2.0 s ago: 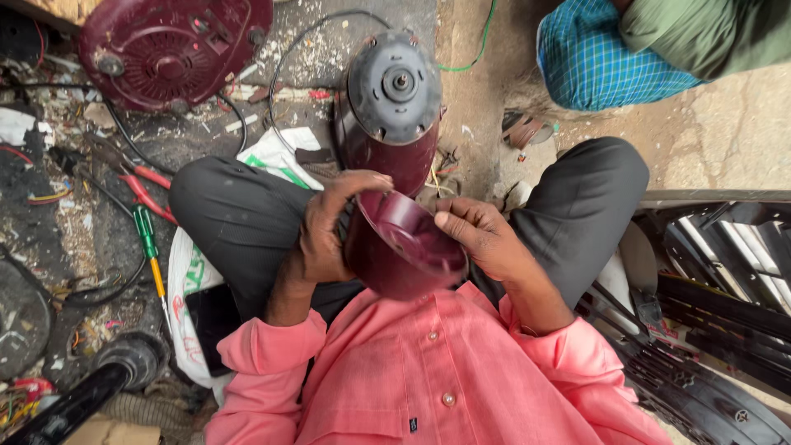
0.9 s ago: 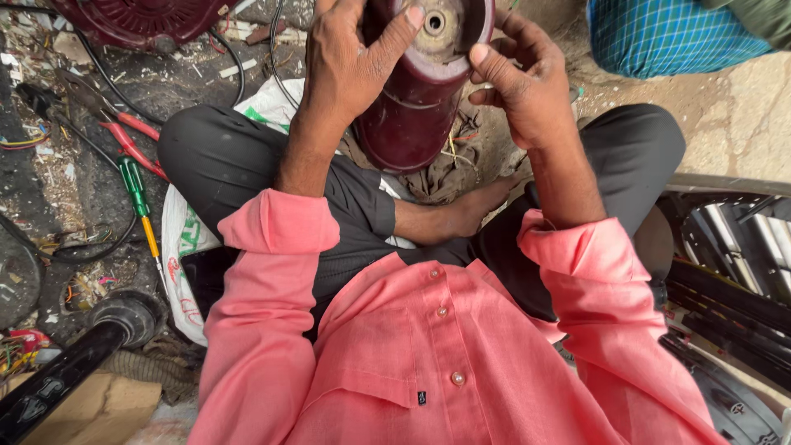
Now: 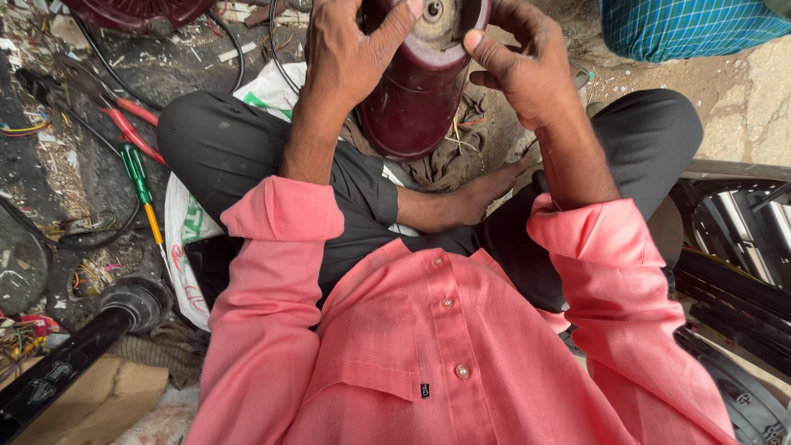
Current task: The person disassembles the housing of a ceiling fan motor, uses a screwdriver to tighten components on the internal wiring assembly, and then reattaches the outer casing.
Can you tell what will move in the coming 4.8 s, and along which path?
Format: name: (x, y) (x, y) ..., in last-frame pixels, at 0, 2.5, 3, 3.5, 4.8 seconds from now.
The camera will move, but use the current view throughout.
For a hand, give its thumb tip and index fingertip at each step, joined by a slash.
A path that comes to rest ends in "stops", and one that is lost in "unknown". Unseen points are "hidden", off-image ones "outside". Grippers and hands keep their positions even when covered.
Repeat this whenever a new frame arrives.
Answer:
maroon cup-shaped top cover: (429, 25) hidden hidden hidden outside
maroon motor housing with wiring: (410, 111) hidden hidden (427, 71) (458, 43)

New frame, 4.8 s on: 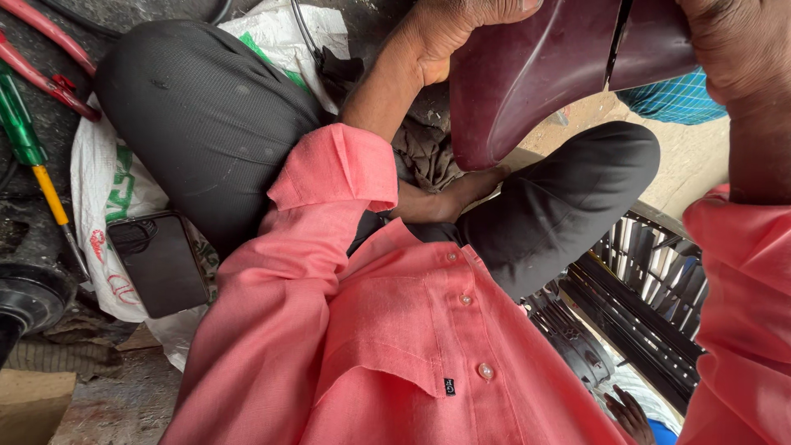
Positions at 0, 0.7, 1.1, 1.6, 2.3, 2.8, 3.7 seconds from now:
maroon cup-shaped top cover: (653, 44) (670, 36) (663, 42) (552, 65) (442, 87) hidden hidden
maroon motor housing with wiring: (529, 72) (547, 62) (544, 61) (474, 13) (418, 41) (385, 49) (398, 60)
left hand: (526, 11)/outside outside (545, 19)/outside (547, 47)/outside (475, 76)/(464, 14) (449, 141)/(446, 135) (439, 159)/(433, 158)
right hand: outside outside (693, 1)/outside unknown

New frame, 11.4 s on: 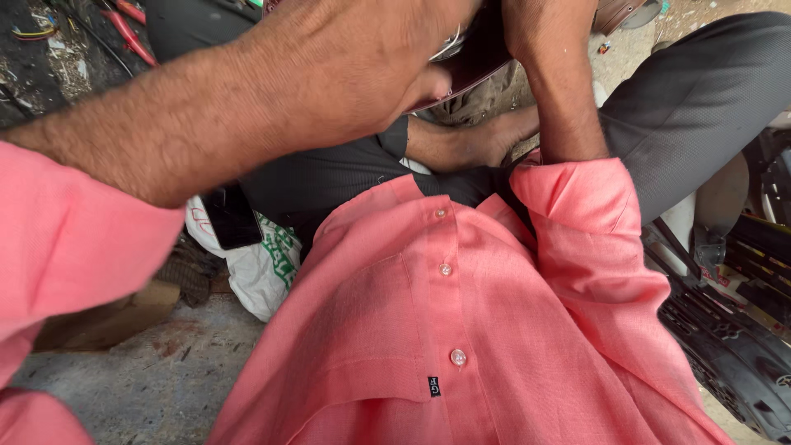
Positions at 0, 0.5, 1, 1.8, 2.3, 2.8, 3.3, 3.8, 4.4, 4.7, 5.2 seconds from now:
maroon motor housing with wiring: (467, 59) (464, 24) (463, 3) (493, 0) outside outside (482, 9) (488, 27) (464, 3) outside outside
green and yellow screwdriver: hidden hidden hidden outside outside outside outside outside outside outside (442, 68)
left hand: (432, 72)/(422, 32) (376, 49)/(378, 36) (418, 66)/(415, 49) outside outside outside outside outside outside outside (576, 99)/(549, 38)

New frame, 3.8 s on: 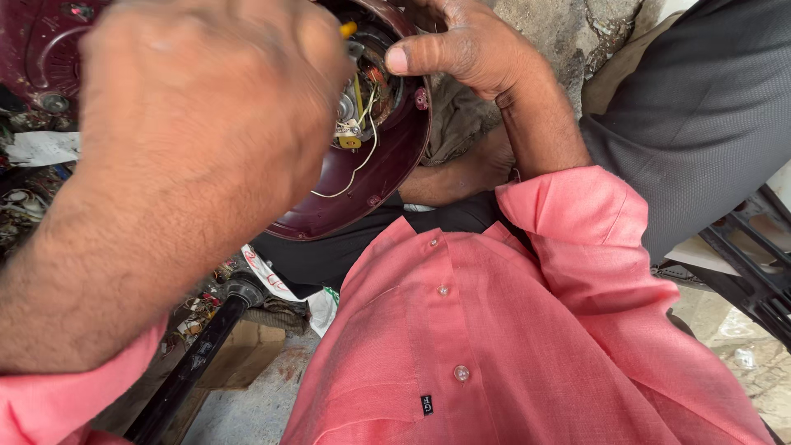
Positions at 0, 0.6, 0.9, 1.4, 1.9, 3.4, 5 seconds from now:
maroon cup-shaped top cover: hidden hidden hidden hidden (409, 58) (441, 163) hidden
maroon motor housing with wiring: (365, 130) (338, 120) (321, 119) (314, 109) (308, 52) (268, 296) (293, 121)
green and yellow screwdriver: (346, 30) (331, 34) (254, 78) (317, 198) (328, 131) hidden (314, 171)
left hand: (308, 95)/(291, 73) (299, 88)/(304, 44) (310, 148)/(317, 83) (471, 159)/(417, 122) (385, 136)/(356, 128) (328, 332)/(302, 323) (410, 154)/(410, 152)
right hand: (398, 67)/outside (395, 62)/outside (395, 63)/outside (397, 51)/outside (422, 2)/(411, 11) (468, 316)/(503, 85) (399, 60)/(375, 45)

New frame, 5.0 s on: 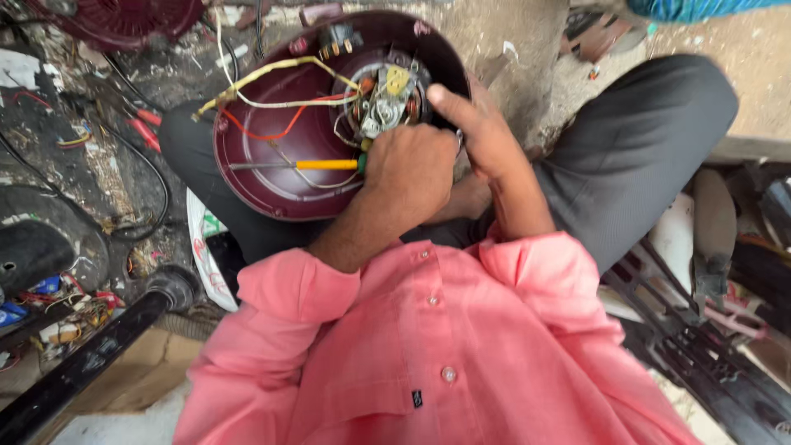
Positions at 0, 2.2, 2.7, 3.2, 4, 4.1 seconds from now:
maroon motor housing with wiring: (334, 114) (373, 154) (370, 170) (287, 146) (342, 129) (342, 128)
green and yellow screwdriver: (340, 164) hidden hidden (444, 73) (419, 72) (405, 70)
right hand: (453, 82)/(421, 68) (458, 73)/(432, 52) (447, 81)/(428, 44) (410, 94)/(423, 54) (427, 91)/(410, 46) (425, 91)/(415, 43)

